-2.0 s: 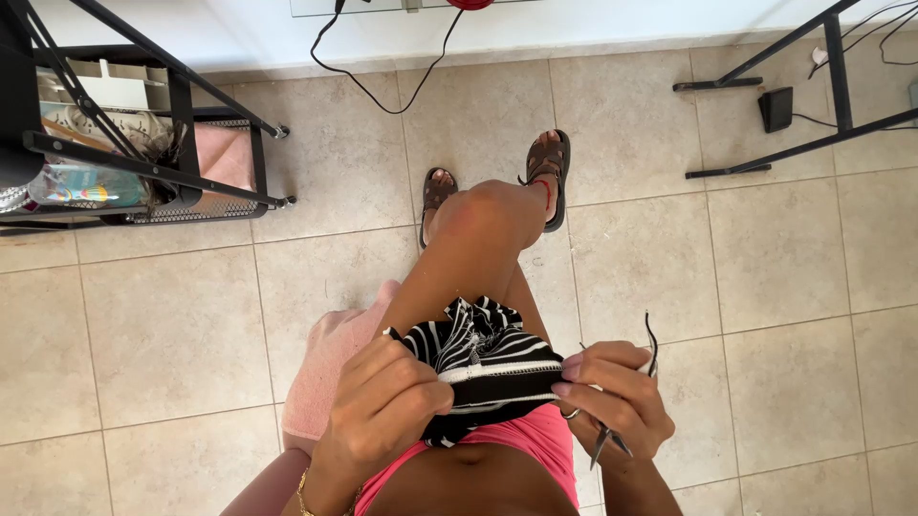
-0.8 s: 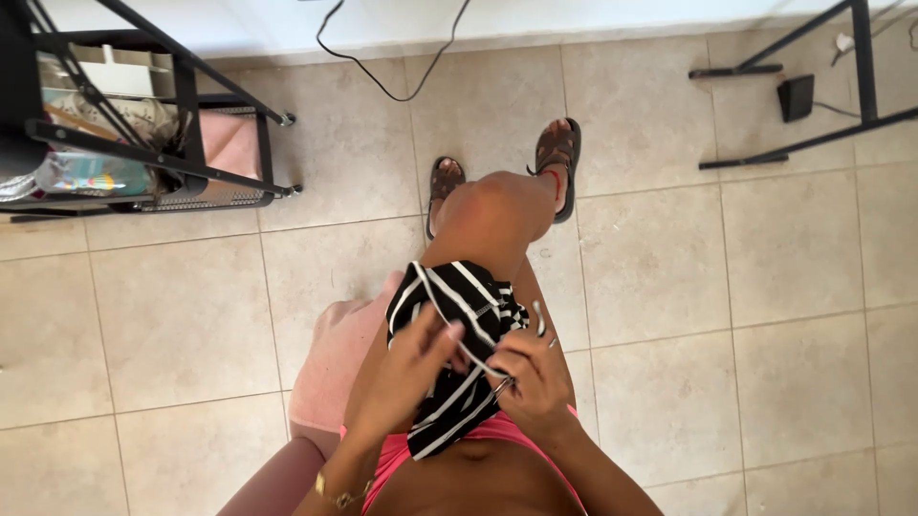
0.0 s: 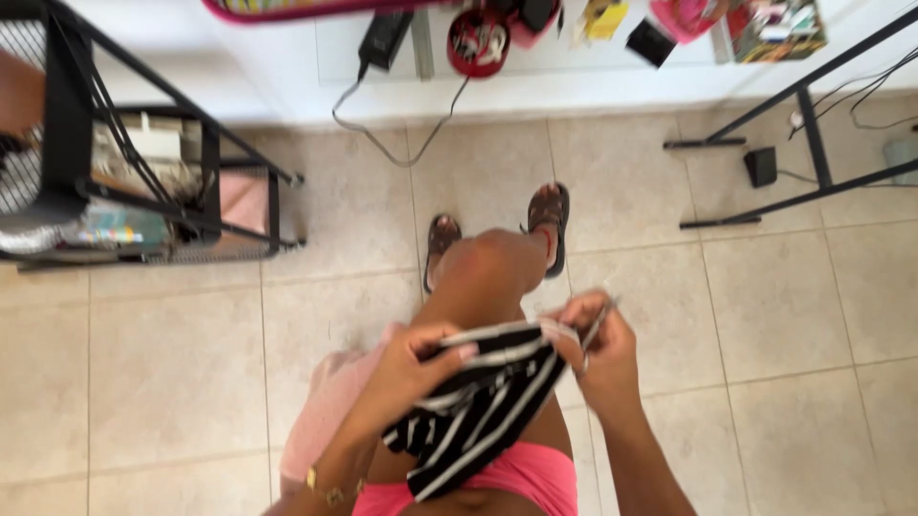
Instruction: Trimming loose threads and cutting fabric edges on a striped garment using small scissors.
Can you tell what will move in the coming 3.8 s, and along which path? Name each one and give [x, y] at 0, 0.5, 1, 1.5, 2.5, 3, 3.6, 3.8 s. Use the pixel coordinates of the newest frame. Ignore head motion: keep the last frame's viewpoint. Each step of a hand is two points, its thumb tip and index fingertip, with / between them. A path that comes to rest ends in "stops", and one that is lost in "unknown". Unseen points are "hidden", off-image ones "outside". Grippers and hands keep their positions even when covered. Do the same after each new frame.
black and white striped garment: [473, 394] [460, 347] [464, 303] [466, 296] [479, 364] [468, 389] [474, 406] [474, 405]
small metal scissors with tag: [591, 333] [569, 290] [594, 297] [504, 318] [549, 321] [631, 438] [536, 513] [534, 511]
left hand: [475, 350]/[469, 363] [443, 273]/[434, 312] [461, 262]/[458, 281] [472, 263]/[477, 279] [499, 353]/[493, 367] [494, 431]/[504, 418] [487, 464]/[498, 451] [487, 463]/[497, 456]
right hand: [546, 330]/[568, 325] [553, 317]/[540, 244] [569, 309]/[582, 265] [477, 346]/[495, 322] [506, 342]/[525, 324] [567, 475]/[608, 370] outside/[514, 513] outside

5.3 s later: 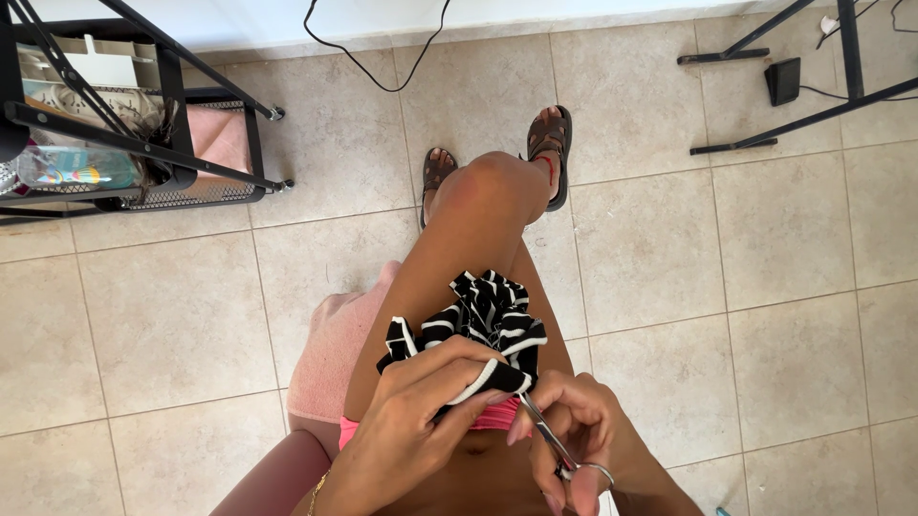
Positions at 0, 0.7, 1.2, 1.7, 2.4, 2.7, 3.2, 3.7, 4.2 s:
small metal scissors with tag: [548, 434] [549, 430] [546, 429] [546, 429] [547, 429] [544, 426] [545, 427] [546, 424] [561, 414]
right hand: [586, 505]/[527, 440] [585, 500]/[521, 434] [575, 493]/[521, 435] [574, 491]/[521, 432] [576, 515]/[521, 433] [560, 500]/[521, 431] [558, 498]/[522, 432] [562, 491]/[521, 428] [586, 482]/[532, 414]

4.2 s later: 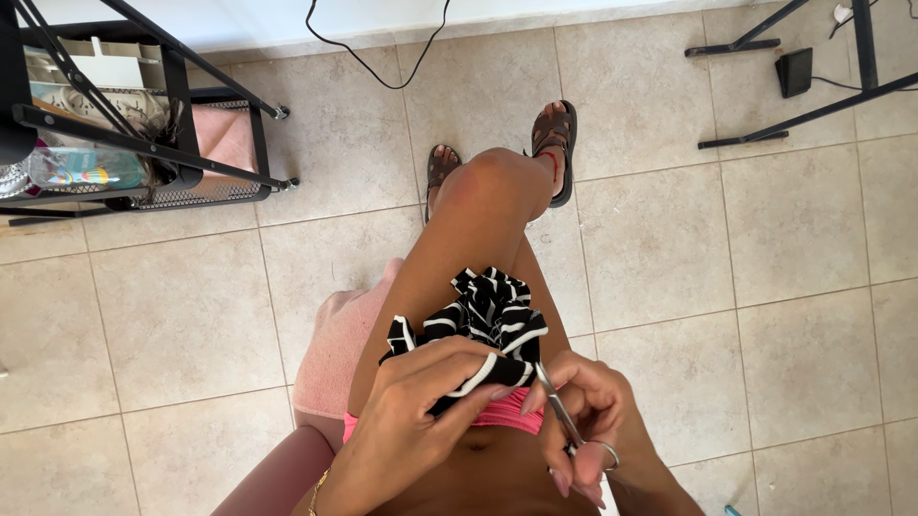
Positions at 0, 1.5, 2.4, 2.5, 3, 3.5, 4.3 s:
left hand: [507, 385]/[504, 378] [506, 382]/[491, 384] stops
right hand: [585, 480]/[533, 411] [584, 485]/[529, 422] [571, 488]/[522, 427] [571, 488]/[522, 428] [579, 485]/[529, 422] [571, 482]/[527, 426] [574, 480]/[526, 430]

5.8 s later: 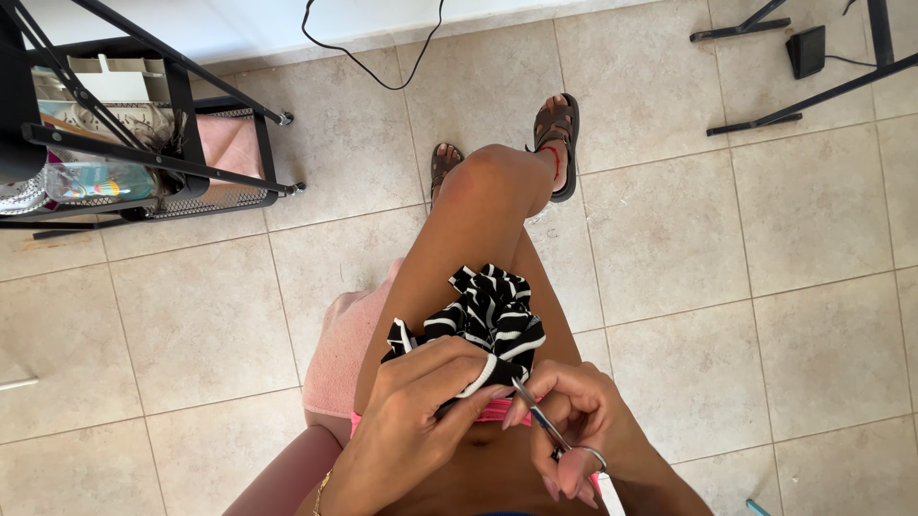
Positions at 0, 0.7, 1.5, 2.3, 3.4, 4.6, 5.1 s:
small metal scissors with tag: [545, 423] [549, 429] [547, 428] [547, 423] [596, 406] [579, 322] [612, 330]
left hand: [498, 381]/[483, 390] [506, 388]/[486, 394] [502, 388]/[486, 395] [502, 383]/[487, 399] [506, 377]/[491, 374] [500, 371]/[494, 363] [502, 364]/[495, 383]
right hand: [567, 486]/[520, 424] [571, 498]/[524, 434] [568, 493]/[520, 434] [566, 491]/[521, 424] [530, 354]/[530, 362] [529, 358]/[521, 323] [550, 337]/[575, 327]

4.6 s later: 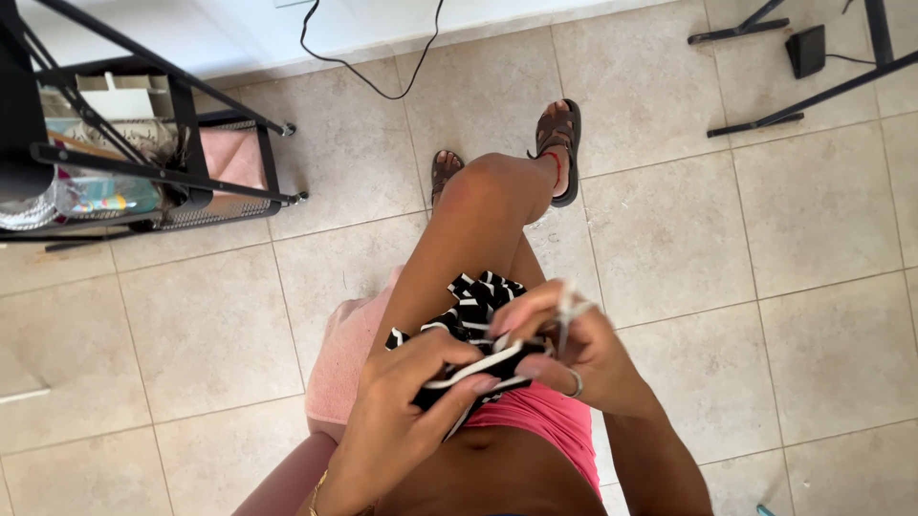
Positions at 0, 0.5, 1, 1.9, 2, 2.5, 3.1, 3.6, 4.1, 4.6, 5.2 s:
black and white striped garment: [476, 341] [477, 341] [475, 340] [473, 340] [472, 341] [471, 340] [478, 365] [478, 373] [471, 358] [472, 352] [461, 344]
small metal scissors with tag: [565, 327] [598, 334] [583, 346] [613, 401] [619, 389] [593, 389] [583, 396] [566, 394] [544, 362] [553, 307] [541, 297]
left hand: [488, 377]/[482, 369] [489, 370]/[484, 388] [484, 366]/[469, 398] [475, 362]/[460, 394] [473, 355]/[453, 397] [485, 361]/[479, 384] [496, 355]/[481, 380] [514, 359]/[503, 373] [506, 341]/[488, 356] [534, 319]/[503, 311] [491, 283]/[483, 301]
right hand: [516, 363]/[509, 329] [538, 342]/[563, 332] [520, 348]/[534, 336] [537, 379]/[549, 330] [547, 352]/[542, 334] [499, 364]/[510, 347] [522, 355]/[516, 354] [531, 338]/[530, 339] [531, 311]/[518, 323] [520, 291]/[528, 242] [504, 292]/[498, 233]

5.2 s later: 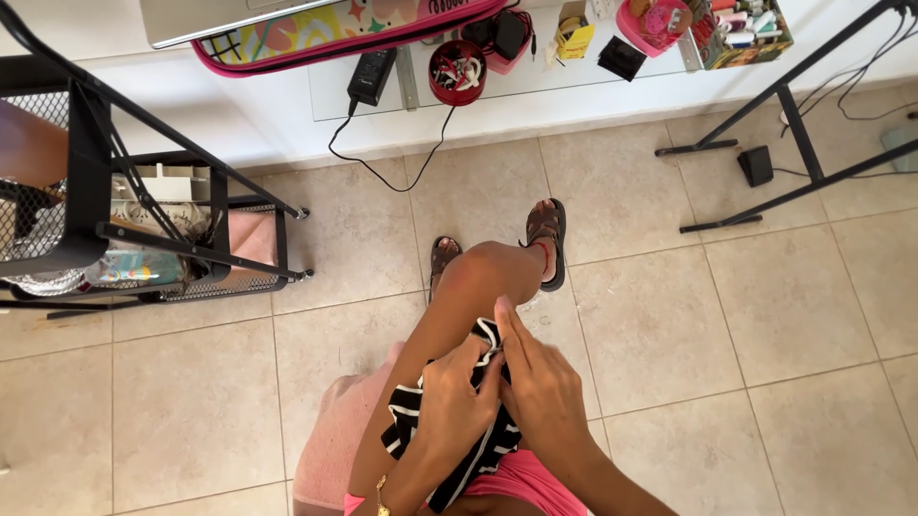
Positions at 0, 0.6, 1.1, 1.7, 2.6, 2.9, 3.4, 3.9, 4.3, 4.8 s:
black and white striped garment: [466, 409] [468, 413] [472, 404] [475, 393] stops
small metal scissors with tag: [538, 364] [527, 354] [556, 358] [559, 462] [534, 468] [534, 467] [558, 453] [532, 475] stops
left hand: [494, 353]/[487, 369] [483, 373]/[451, 411] [491, 412]/[490, 423] [493, 413]/[484, 430] [494, 420]/[489, 438] [495, 422]/[488, 442] [493, 421]/[491, 434] [496, 428]/[486, 443] stops
right hand: [505, 362]/[501, 308] [500, 379]/[518, 369] [524, 390]/[529, 366] outside/[528, 432] outside/[496, 456] outside/[498, 456] [585, 515]/[522, 441] outside/[498, 471] outside/[502, 474] outside/[503, 469]

